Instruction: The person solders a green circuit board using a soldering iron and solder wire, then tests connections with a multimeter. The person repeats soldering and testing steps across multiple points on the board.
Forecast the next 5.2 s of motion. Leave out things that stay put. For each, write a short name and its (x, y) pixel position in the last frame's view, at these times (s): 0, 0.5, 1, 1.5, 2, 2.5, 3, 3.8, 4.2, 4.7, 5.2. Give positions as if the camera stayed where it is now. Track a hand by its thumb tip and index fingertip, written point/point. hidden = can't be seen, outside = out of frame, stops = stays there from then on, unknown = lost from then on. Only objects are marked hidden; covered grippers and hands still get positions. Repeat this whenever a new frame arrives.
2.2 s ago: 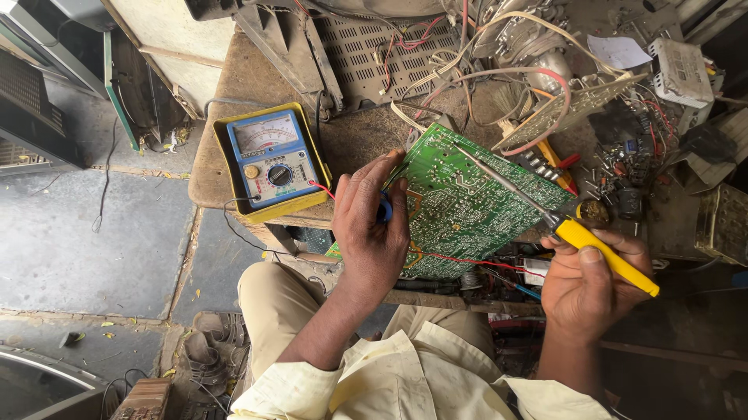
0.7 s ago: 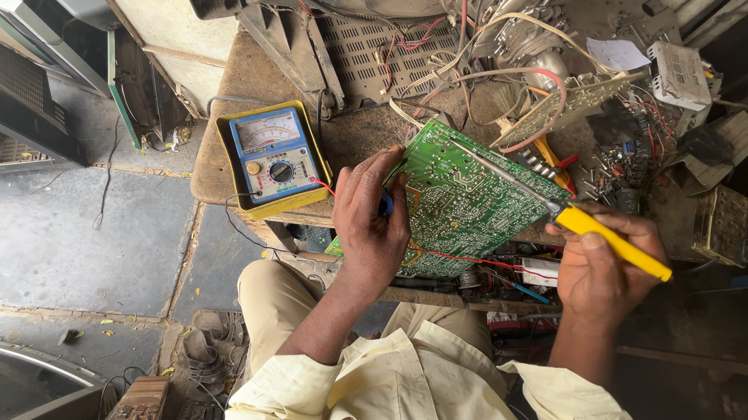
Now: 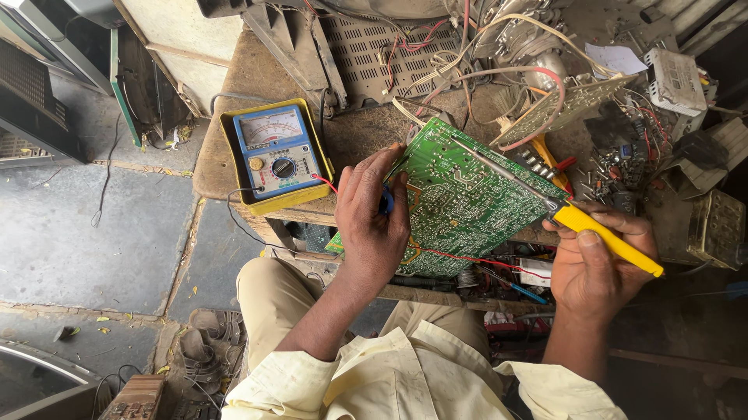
yellow-handled soldering iron: (566, 216) (566, 223) (569, 228) (557, 217) (548, 215) (543, 212) (544, 212) (554, 208) (563, 203) (568, 200) (571, 193)
blue spool of solder wire: (386, 199) (385, 205) (383, 207) (368, 195) (384, 187) (395, 176) (402, 175) (402, 181) (400, 181) (402, 179) (405, 176)
left hand: (399, 175)/(397, 151) (399, 180)/(396, 153) (398, 182)/(394, 156) (392, 173)/(368, 141) (407, 162)/(385, 139) (421, 149)/(398, 130) (425, 148)/(407, 131) (427, 149)/(404, 138) (420, 152)/(401, 139) (422, 151)/(401, 138) (426, 150)/(405, 137)
right hand: (589, 234)/(601, 223) (588, 241)/(598, 230) (590, 247)/(603, 234) (577, 233)/(586, 219) (564, 231)/(574, 217) (560, 228)/(567, 217) (561, 228)/(568, 217) (573, 225)/(579, 213) (585, 219)/(590, 208) (598, 220)/(599, 206) (595, 209)/(596, 196)

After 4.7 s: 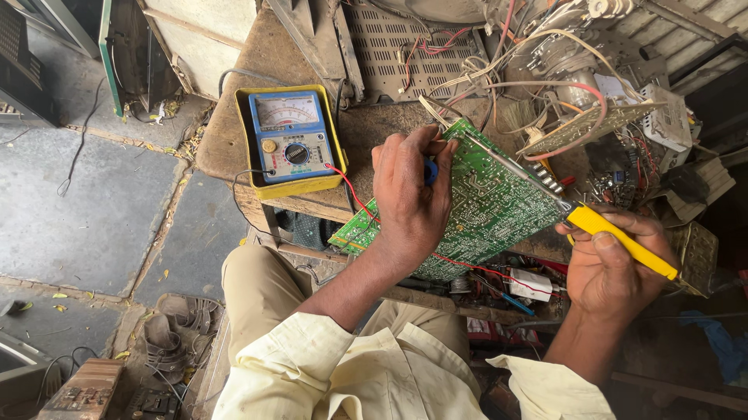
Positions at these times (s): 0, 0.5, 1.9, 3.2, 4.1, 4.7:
blue spool of solder wire: (429, 171) (432, 169) (414, 172) (190, 137) (264, 185) (420, 171)
left hand: (452, 147)/(436, 129) (456, 147)/(441, 129) (445, 146)/(425, 127) (203, 109)/(183, 108) (283, 150)/(255, 139) (451, 145)/(433, 131)
right hand: (607, 238)/(609, 225) (604, 227)/(606, 215) (600, 232)/(606, 219) (593, 229)/(591, 218) (607, 232)/(612, 224) (603, 229)/(610, 219)

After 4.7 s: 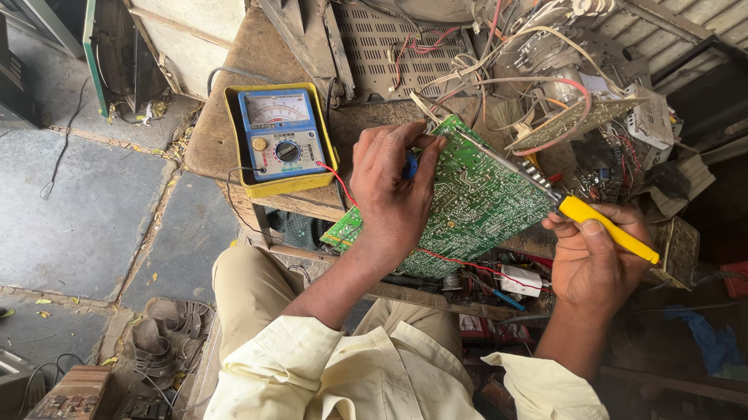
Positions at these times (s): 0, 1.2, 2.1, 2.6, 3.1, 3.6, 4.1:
blue spool of solder wire: (410, 166) (415, 162) (417, 161) (420, 161) (424, 161) (425, 161) (430, 160)
left hand: (441, 140)/(423, 126) (445, 140)/(429, 126) (448, 139)/(431, 124) (448, 138)/(432, 122) (449, 138)/(435, 120) stops

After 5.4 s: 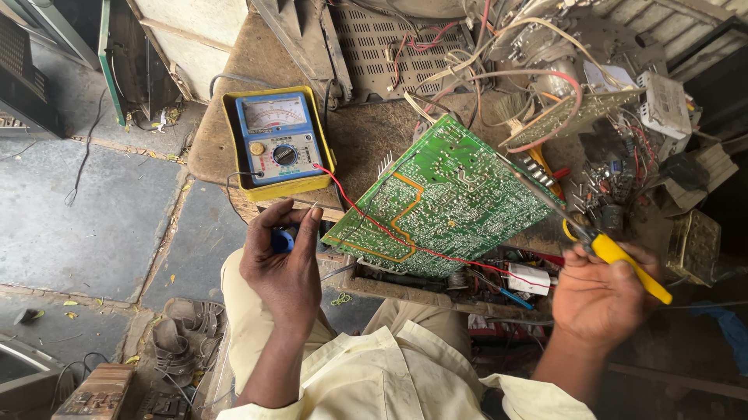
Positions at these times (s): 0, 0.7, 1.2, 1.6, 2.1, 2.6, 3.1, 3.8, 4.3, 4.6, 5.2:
yellow-handled soldering iron: (601, 245) (699, 306) (677, 248) (667, 244) stops
blue spool of solder wire: (283, 240) (246, 275) (261, 283) (253, 277) (269, 281) (272, 289) (269, 294) (243, 305) (256, 296) (251, 301) (255, 279)
small red-handled screwdriver: (558, 178) (558, 178) (558, 178) (558, 178) (558, 178) (558, 178) (558, 178) (633, 209) (634, 254) (619, 252) (611, 244)
left hand: (314, 214)/(293, 205) (277, 247)/(257, 251) (289, 260)/(272, 256) (284, 260)/(266, 258) (300, 261)/(282, 255) (292, 264)/(285, 266) (287, 269)/(284, 271) (260, 278)/(258, 284) (274, 270)/(273, 276) (267, 279)/(267, 279) (270, 253)/(268, 255)
right hand: (623, 270)/(621, 260) (723, 340)/(705, 321) (704, 278)/(689, 260) (693, 288)/(657, 263) (687, 284)/(652, 277) (554, 306)/(562, 302) (593, 254)/(603, 248) (622, 216)/(636, 205) (624, 251)/(650, 249) (605, 253)/(638, 243) (602, 250)/(624, 236)

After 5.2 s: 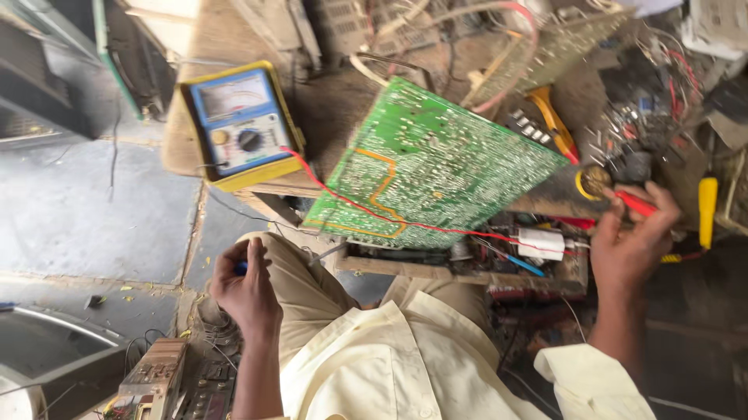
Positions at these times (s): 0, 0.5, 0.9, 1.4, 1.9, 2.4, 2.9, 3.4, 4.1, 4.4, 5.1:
blue spool of solder wire: (241, 267) (182, 189) (130, 120) stops
small red-handled screwdriver: (629, 199) (660, 215) (572, 232) (473, 203) (447, 184) (443, 186) (488, 196) (477, 207) (479, 204) (475, 199) (470, 205)
left hand: (253, 241)/(253, 242) (112, 111)/(119, 121) (134, 88)/(137, 105) (131, 87)/(137, 108) (131, 90)/(137, 112) (128, 87)/(135, 106) stops
right hand: (620, 207)/(644, 189) (645, 218)/(671, 219) (567, 238)/(578, 233) (456, 206)/(468, 192) (431, 186)/(440, 173) (431, 187)/(438, 175) (475, 198)/(486, 186) (469, 209)/(480, 197) (472, 205)/(487, 194) (469, 200)/(484, 188) (465, 203)/(481, 193)

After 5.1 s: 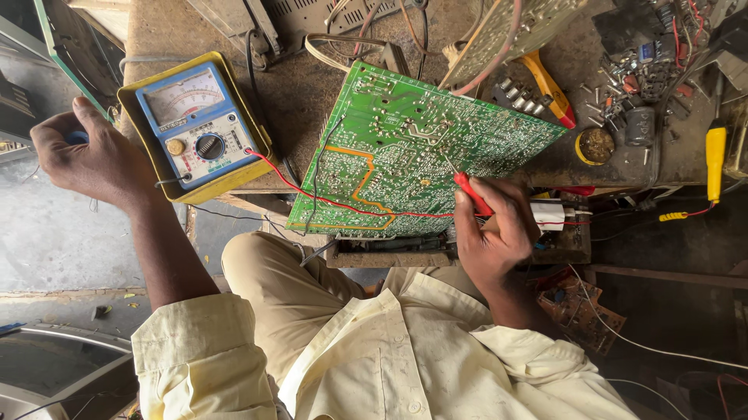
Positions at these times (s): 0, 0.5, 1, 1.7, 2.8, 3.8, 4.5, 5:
right hand: (460, 188)/(477, 177) (473, 196)/(488, 184) (468, 194)/(479, 181) (472, 184)/(482, 168) (462, 180)/(477, 173) (464, 184)/(481, 174) (471, 185)/(483, 172) (474, 184)/(484, 172)

